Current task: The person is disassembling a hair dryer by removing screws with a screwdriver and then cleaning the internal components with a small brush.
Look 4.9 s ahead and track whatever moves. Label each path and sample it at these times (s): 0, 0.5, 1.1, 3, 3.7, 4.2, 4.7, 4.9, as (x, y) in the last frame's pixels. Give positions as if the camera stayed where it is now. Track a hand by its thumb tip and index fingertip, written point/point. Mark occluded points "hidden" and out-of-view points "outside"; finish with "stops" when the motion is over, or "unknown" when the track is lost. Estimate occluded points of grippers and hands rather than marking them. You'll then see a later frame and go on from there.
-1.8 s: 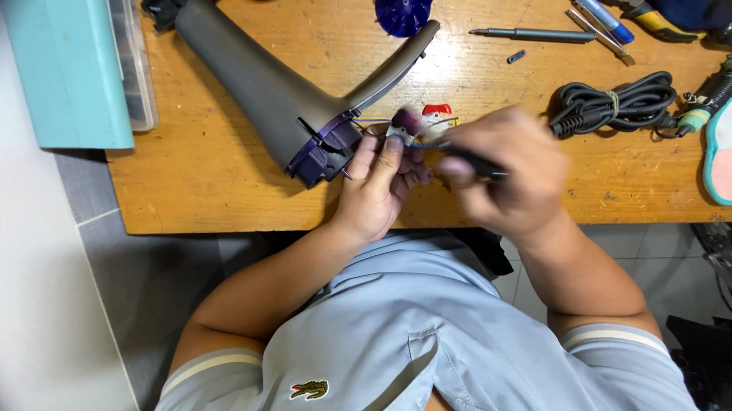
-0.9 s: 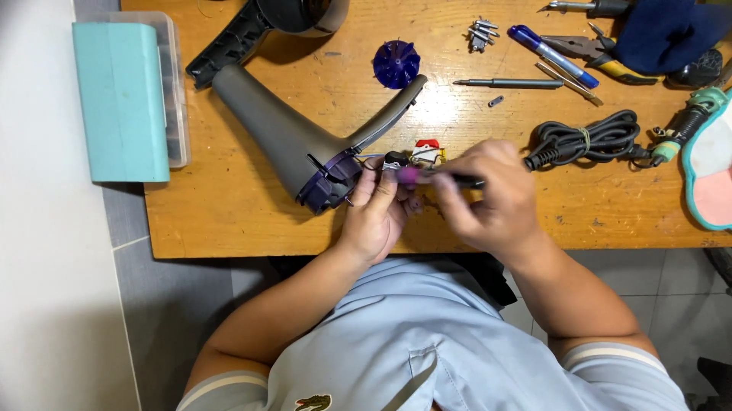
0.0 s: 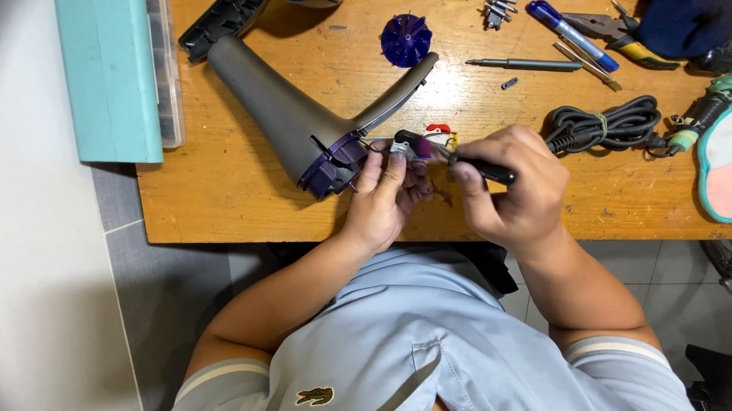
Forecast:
gray and purple hair dryer body: (295, 116) (295, 116) (295, 116) hidden (305, 127) (320, 129) stops
black-handled brush with purple bristles: (460, 161) (467, 155) (460, 141) (538, 109) (501, 133) (482, 104) (514, 91) (488, 112)
white wired rocker switch assembly: (403, 145) (407, 145) (401, 136) hidden (418, 120) (408, 92) stops
coiled black power cord: (603, 127) (603, 127) (603, 127) (604, 110) (595, 133) (593, 124) (592, 106) (592, 106)
right hand: (451, 171)/(445, 156) (461, 154)/(455, 148) (459, 148)/(455, 135) (513, 136)/(518, 130) (482, 154)/(483, 145) (459, 142)/(472, 119) (501, 123)/(500, 95) (494, 127)/(503, 101)

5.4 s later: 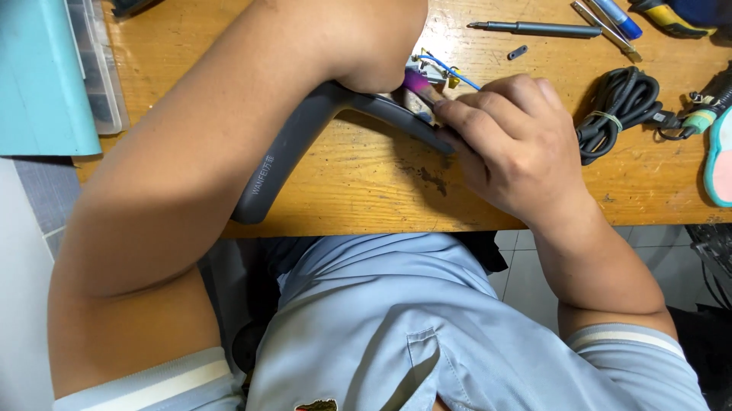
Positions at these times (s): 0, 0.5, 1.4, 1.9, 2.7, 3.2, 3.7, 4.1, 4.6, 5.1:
gray and purple hair dryer body: (300, 128) (300, 128) (300, 128) (300, 128) (300, 128) (313, 141) (320, 145) (314, 152) (320, 156) (320, 156)
black-handled brush with purple bristles: (440, 105) (434, 110) (474, 73) (501, 61) (499, 46) (528, 68) (533, 53) (356, 167) (482, 78) (525, 35)
white wired rocker switch assembly: (414, 64) (419, 71) (417, 89) (417, 80) (432, 71) (432, 52) (428, 45) (424, 53) (426, 49) (430, 52)
left hand: (387, 59)/(387, 59) (385, 63)/(382, 69) (373, 70)/(393, 66) (374, 65)/(384, 74) (408, 54)/(428, 49) (413, 77)/(448, 57) (420, 73)/(441, 42) (423, 74)/(447, 44) (414, 74)/(452, 47) (418, 78)/(447, 49)
right hand: (443, 118)/(439, 101) (439, 123)/(437, 108) (482, 79)/(474, 58) (510, 65)/(505, 45) (506, 47)/(504, 30) (549, 70)/(535, 51) (546, 40)/(537, 47) (351, 195)/(358, 171) (490, 74)/(490, 67) (530, 26)/(533, 32)

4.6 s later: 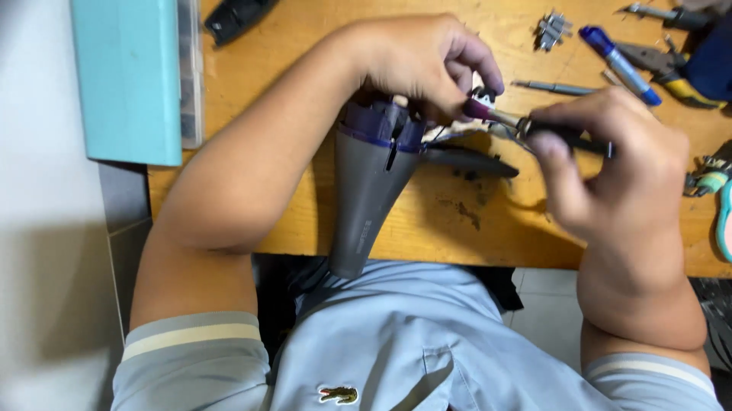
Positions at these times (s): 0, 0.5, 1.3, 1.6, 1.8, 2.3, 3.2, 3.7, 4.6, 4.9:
black-handled brush with purple bristles: (532, 128) (565, 95) (578, 106) (567, 104) (557, 114) (545, 124) (560, 110) (565, 110) (567, 111) (580, 109)
left hand: (463, 118)/(496, 99) (468, 122)/(492, 100) (462, 119)/(494, 97) (467, 122)/(497, 95) (464, 121)/(495, 99) (464, 124)/(492, 95) (460, 117)/(491, 91) (460, 116)/(494, 90) (465, 112)/(496, 81) (461, 111)/(495, 81)
right hand: (542, 125)/(538, 120) (569, 89)/(571, 94) (594, 99)/(578, 98) (583, 98)/(570, 103) (568, 103)/(561, 116) (549, 116)/(547, 122) (570, 110)/(558, 101) (576, 106)/(562, 101) (577, 106)/(567, 102) (596, 107)/(578, 99)

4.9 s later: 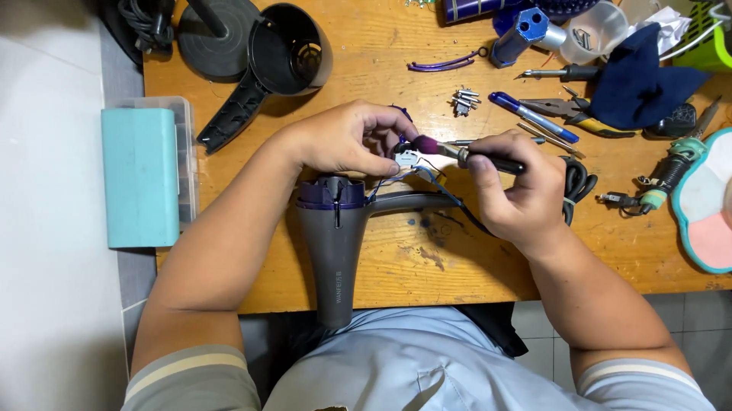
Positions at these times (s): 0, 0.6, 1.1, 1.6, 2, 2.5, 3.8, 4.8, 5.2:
black-handled brush with purple bristles: (469, 156) (440, 169) (438, 171) (449, 168) (459, 159) (451, 161) (436, 195) (450, 174) (466, 169)
white wired rocker switch assembly: (406, 156) (405, 153) (408, 153) (405, 154) (403, 155) (399, 152) (417, 169) (400, 157) (401, 157)
left hand: (394, 168)/(417, 142) (396, 169)/(416, 142) (399, 170)/(417, 144) (393, 168)/(419, 147) (396, 170)/(421, 148) (390, 167)/(415, 146) (375, 168)/(406, 154) (394, 167)/(416, 136) (393, 170)/(414, 139)
right hand: (479, 153)/(466, 149) (450, 166)/(444, 163) (444, 170)/(439, 164) (453, 168)/(454, 165) (466, 160)/(467, 158) (456, 160)/(459, 159) (431, 196)/(436, 190) (450, 171)/(454, 175) (474, 170)/(471, 164)

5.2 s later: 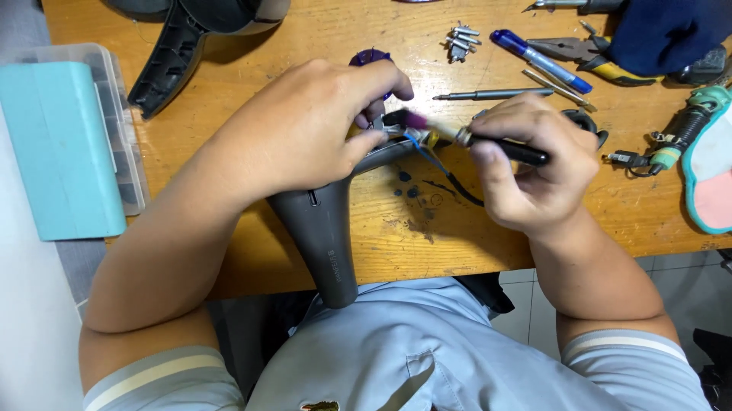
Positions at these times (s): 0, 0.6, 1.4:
right hand: (482, 140)/(476, 130) (484, 115)/(473, 122) (481, 112)/(470, 119)

